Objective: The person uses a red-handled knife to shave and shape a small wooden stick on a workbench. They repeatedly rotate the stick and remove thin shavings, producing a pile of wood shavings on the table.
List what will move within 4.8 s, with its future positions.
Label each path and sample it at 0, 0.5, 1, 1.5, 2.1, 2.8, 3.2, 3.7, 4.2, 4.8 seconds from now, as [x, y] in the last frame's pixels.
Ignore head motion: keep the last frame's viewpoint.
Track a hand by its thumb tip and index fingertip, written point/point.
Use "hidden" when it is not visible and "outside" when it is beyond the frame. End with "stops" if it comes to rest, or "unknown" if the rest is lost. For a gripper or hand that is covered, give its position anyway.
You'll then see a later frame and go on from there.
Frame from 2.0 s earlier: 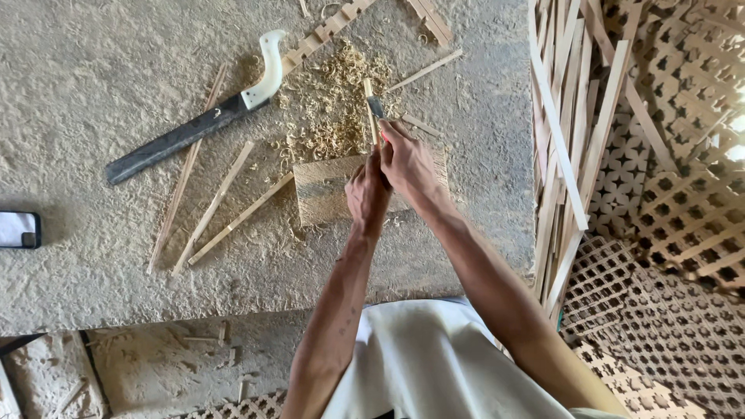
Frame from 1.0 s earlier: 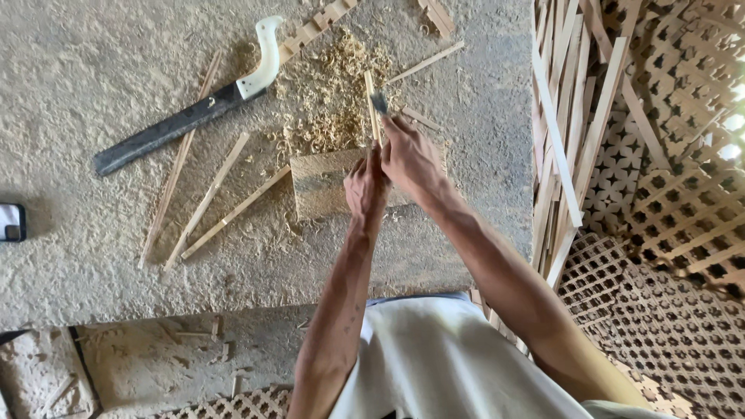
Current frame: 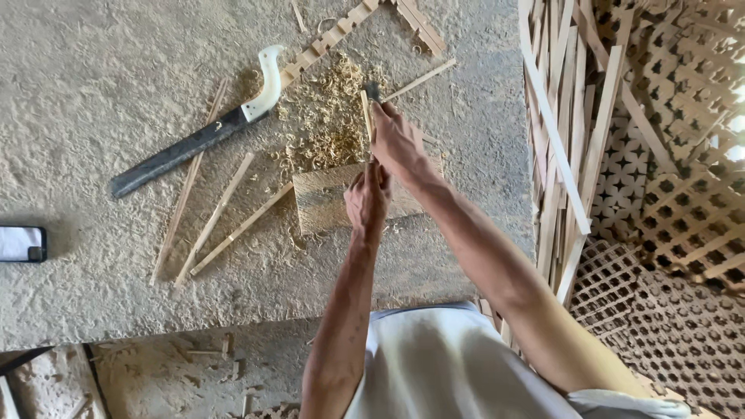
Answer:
red-handled knife: [377, 109] [453, 187] [484, 231] [424, 186] [387, 162] [388, 161] [390, 156] [387, 162] [386, 149] [386, 157]
left hand: [385, 173]/[377, 158] [378, 170]/[375, 167] [384, 173]/[377, 165] [385, 172]/[382, 163] [382, 174]/[381, 179] [384, 175]/[385, 173] [382, 175]/[384, 179] stops
right hand: [374, 128]/[370, 109] [450, 208]/[457, 181] [482, 252]/[484, 224] [427, 218]/[429, 176] [394, 189]/[391, 159] [394, 181]/[392, 155] [392, 173]/[390, 150] [393, 183]/[391, 157] [390, 172]/[390, 142] [390, 182]/[388, 157]

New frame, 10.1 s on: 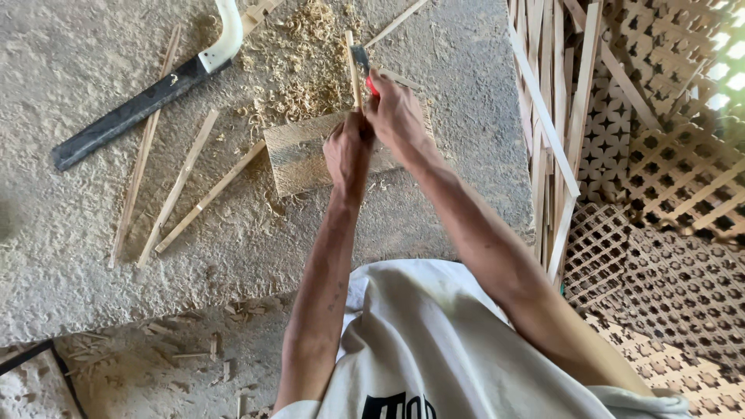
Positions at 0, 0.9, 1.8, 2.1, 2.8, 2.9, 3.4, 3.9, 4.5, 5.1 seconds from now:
red-handled knife: [368, 77] [383, 93] [382, 95] [385, 101] [383, 111] [383, 109] [381, 101] [377, 108] [381, 109] [371, 103]
left hand: [366, 118]/[360, 126] [372, 110]/[370, 100] [380, 117]/[365, 92] [379, 117]/[364, 95] [376, 119]/[357, 99] [376, 119]/[358, 99] [372, 117]/[356, 97] [368, 114]/[353, 95] [370, 117]/[357, 94] [374, 110]/[360, 88]
right hand: [373, 94]/[374, 72] [395, 115]/[388, 91] [393, 117]/[386, 89] [396, 123]/[389, 99] [394, 136]/[389, 107] [396, 134]/[390, 107] [393, 125]/[385, 101] [386, 130]/[378, 104] [392, 131]/[384, 105] [375, 118]/[369, 91]

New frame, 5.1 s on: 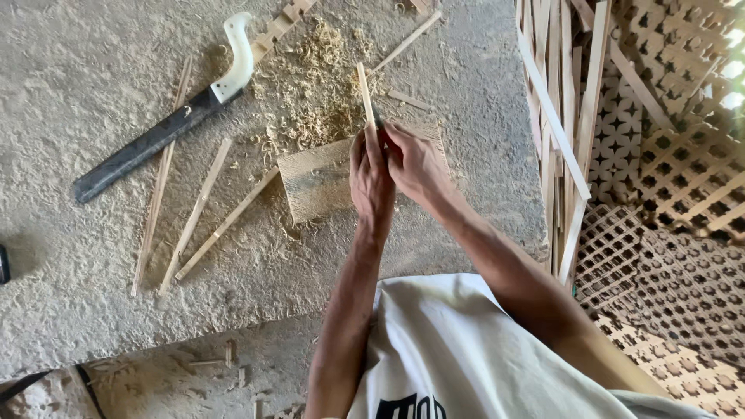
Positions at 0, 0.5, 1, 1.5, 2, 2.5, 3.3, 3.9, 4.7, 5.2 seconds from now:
red-handled knife: [385, 136] [402, 143] [399, 142] [397, 140] [394, 134] [394, 134] [390, 125] [390, 128] [389, 128] [386, 122]
left hand: [388, 143]/[375, 123] [389, 146]/[377, 125] [389, 162]/[380, 131] [387, 158]/[389, 142] [386, 159]/[388, 140] [387, 158]/[386, 142] [389, 159]/[385, 142] [387, 159]/[385, 144] [384, 159]/[382, 149] [387, 158]/[382, 151]
right hand: [390, 150]/[383, 124] [406, 166]/[402, 136] [409, 164]/[400, 136] [407, 160]/[396, 131] [405, 158]/[395, 132] [401, 163]/[390, 134] [399, 152]/[387, 125] stops

